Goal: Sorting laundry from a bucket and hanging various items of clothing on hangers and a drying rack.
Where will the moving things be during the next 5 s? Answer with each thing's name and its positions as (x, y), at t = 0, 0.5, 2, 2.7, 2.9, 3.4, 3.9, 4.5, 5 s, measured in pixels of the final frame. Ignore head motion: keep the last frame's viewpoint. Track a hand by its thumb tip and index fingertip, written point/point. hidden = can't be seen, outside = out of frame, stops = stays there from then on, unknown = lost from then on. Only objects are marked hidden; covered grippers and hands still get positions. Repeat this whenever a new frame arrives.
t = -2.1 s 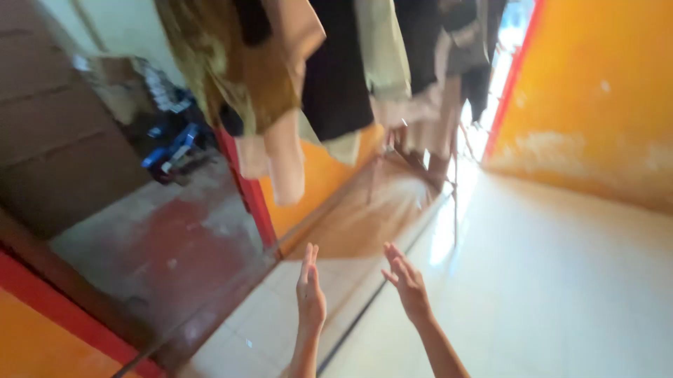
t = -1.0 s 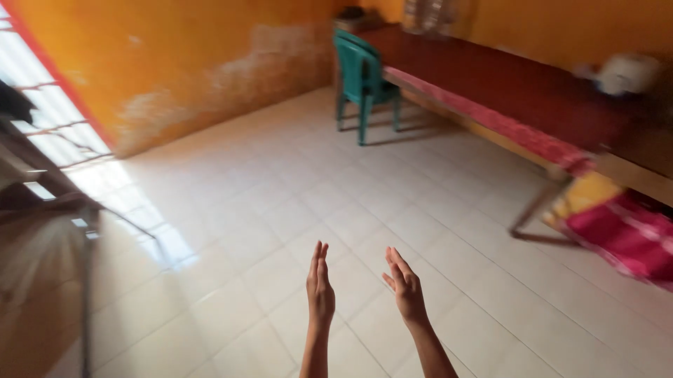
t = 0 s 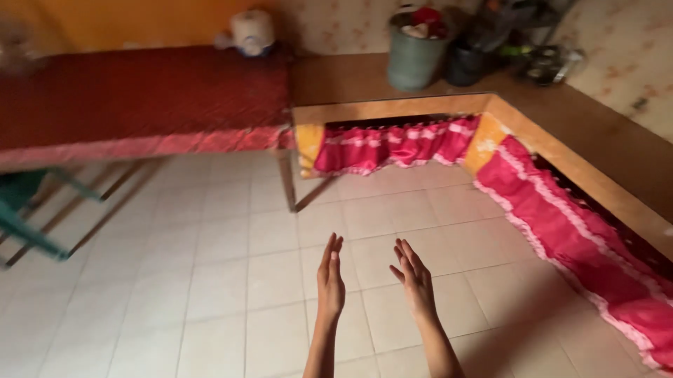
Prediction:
olive shirt with black spots: hidden (403, 20) (403, 20) (404, 27) outside outside outside (428, 10) outside
left hand: (332, 252)/(331, 234) (404, 152)/(401, 146) (423, 23)/(420, 24) (399, 28)/(394, 29) outside outside outside outside outside
right hand: (404, 258)/(403, 240) (460, 165)/(458, 157) (451, 31)/(449, 31) (437, 26)/(435, 28) (437, 10)/(438, 9) outside/(459, 2) outside (444, 20)/(441, 21) outside

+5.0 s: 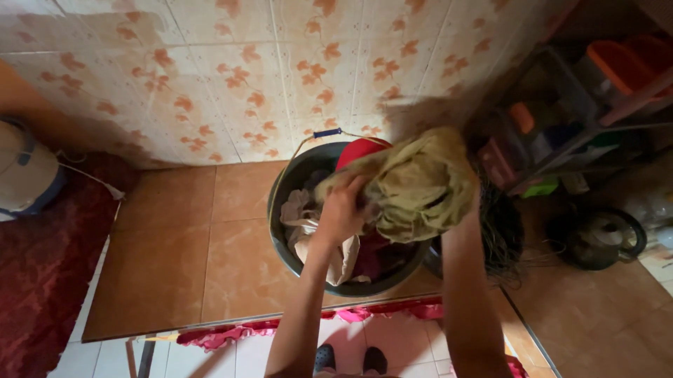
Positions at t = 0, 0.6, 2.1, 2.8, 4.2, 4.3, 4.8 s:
olive shirt with black spots: (415, 187) (412, 241) outside outside outside outside outside
left hand: (376, 207)/(367, 171) (374, 203)/(371, 180) outside (371, 377)/outside outside/(337, 377) outside/(359, 377) outside/(338, 342)
right hand: (444, 168)/(431, 150) (458, 258)/(445, 187) (389, 361)/(378, 348) outside/(392, 376) (375, 349)/(367, 340) (368, 367)/(360, 345) outside/(376, 362)

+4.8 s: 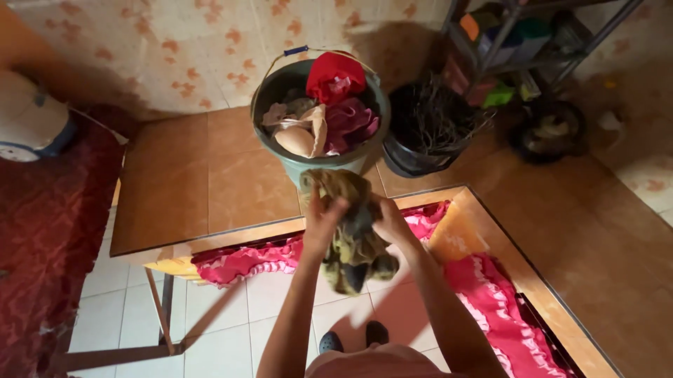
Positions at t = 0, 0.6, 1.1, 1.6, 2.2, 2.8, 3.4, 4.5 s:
olive shirt with black spots: (350, 229) (347, 223) (329, 233) (369, 231) (336, 246) (344, 220) (349, 238) (353, 216)
left hand: (343, 200)/(322, 179) (290, 189)/(306, 194) (312, 190)/(319, 175) (357, 244)/(358, 219) (336, 179)/(349, 182) (279, 182)/(267, 181) (338, 195)/(344, 188) (330, 194)/(327, 204)
right hand: (362, 213)/(356, 202) (426, 168)/(421, 169) (353, 222)/(340, 210) (372, 177)/(357, 174) (362, 229)/(361, 217) (380, 188)/(386, 195) (361, 219)/(363, 196) (415, 178)/(407, 167)

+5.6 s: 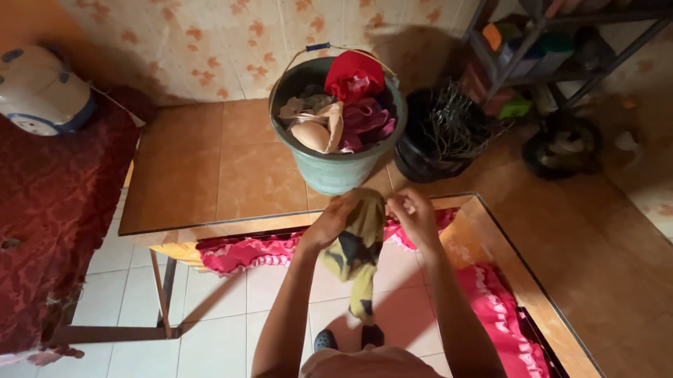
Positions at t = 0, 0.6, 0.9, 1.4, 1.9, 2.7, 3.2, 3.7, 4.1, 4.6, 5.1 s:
olive shirt with black spots: (360, 242) (358, 232) (358, 233) (360, 241) (333, 260) (344, 226) (332, 215) (405, 178) (409, 182) (410, 181) (423, 188)
left hand: (351, 203)/(359, 198) (345, 195)/(351, 197) (369, 195)/(378, 185) (350, 181)/(346, 172) (309, 201)/(308, 198) (303, 205)/(303, 209) (373, 160)/(374, 169) (391, 147)/(391, 159) (400, 147)/(401, 157) (407, 143)/(408, 155) (445, 138)/(441, 135)
right hand: (389, 200)/(390, 201) (415, 186)/(416, 181) (375, 202)/(398, 180) (377, 222)/(379, 204) (399, 220)/(395, 219) (405, 189)/(404, 184) (438, 137)/(441, 128) (436, 147)/(438, 148) (458, 130)/(468, 129) (469, 123)/(470, 132) (463, 122)/(462, 126)

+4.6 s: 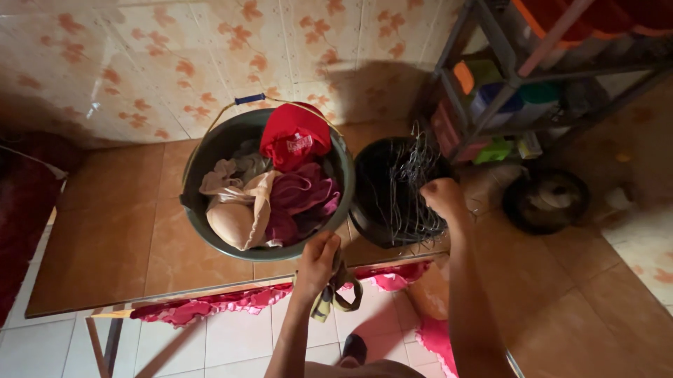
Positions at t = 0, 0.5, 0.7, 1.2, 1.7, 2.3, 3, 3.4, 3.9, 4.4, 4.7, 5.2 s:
olive shirt with black spots: (336, 288) (352, 297) (365, 297) (372, 292) (360, 316) (322, 329) (343, 337) (292, 320) (262, 356) outside outside outside
wire hanger: hidden hidden hidden (390, 197) (390, 216) (383, 244) (361, 222) (334, 217) (321, 231) (333, 236) (330, 240) (319, 269)
wire hanger: hidden hidden hidden (416, 191) (423, 198) (428, 221) (426, 205) (446, 215) (476, 249) (421, 214) (409, 199) hidden
left hand: (336, 236)/(337, 252) (380, 233)/(378, 225) (412, 224)/(407, 219) (390, 230)/(392, 217) (405, 253)/(408, 241) (404, 288)/(402, 265) (353, 253)/(358, 229) (301, 250)/(315, 239) (284, 271)/(298, 246) (308, 296)/(323, 259) (313, 303)/(324, 266) (302, 317)/(316, 279)
right hand: (423, 189)/(426, 198) (414, 191)/(414, 195) (415, 204)/(409, 201) (410, 204)/(417, 187) (425, 193)/(421, 195) (437, 223)/(431, 221) (470, 205)/(471, 213) (513, 218)/(511, 222) (565, 283)/(568, 280) (435, 228)/(436, 227) (397, 219)/(404, 208) (365, 240)/(371, 214)

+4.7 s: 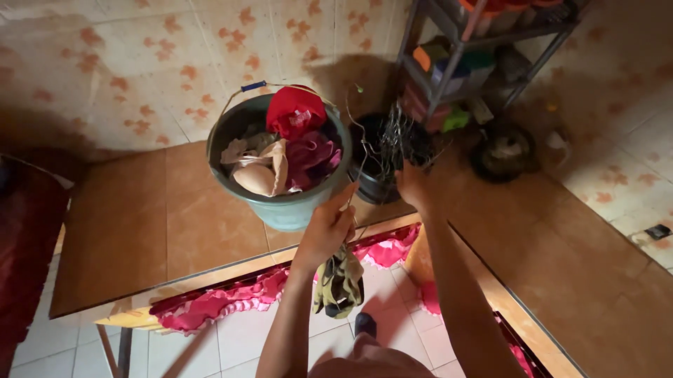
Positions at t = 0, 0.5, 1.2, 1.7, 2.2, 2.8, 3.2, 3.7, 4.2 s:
olive shirt with black spots: (339, 281) (321, 301) (297, 297) (292, 266) (319, 281) (319, 291) (326, 288) (298, 271) (303, 296)
wire hanger: (360, 158) (354, 182) (358, 230) (339, 246) (329, 240) (330, 242) (331, 235) (306, 217) (280, 246)
left hand: (353, 209)/(356, 183) (346, 222)/(352, 193) (319, 219)/(305, 240) (256, 191)/(275, 196) (247, 222)/(241, 224) (286, 246)/(277, 235) (294, 242)/(284, 252) (245, 230)/(239, 238) (266, 239)/(235, 225)
right hand: (397, 170)/(402, 161) (381, 170)/(381, 152) (427, 184)/(404, 185) (366, 221)/(379, 236) (354, 224)/(368, 229) (326, 229)/(338, 226) (345, 228)/(345, 228) (410, 223)/(411, 202) (322, 277)/(322, 277)

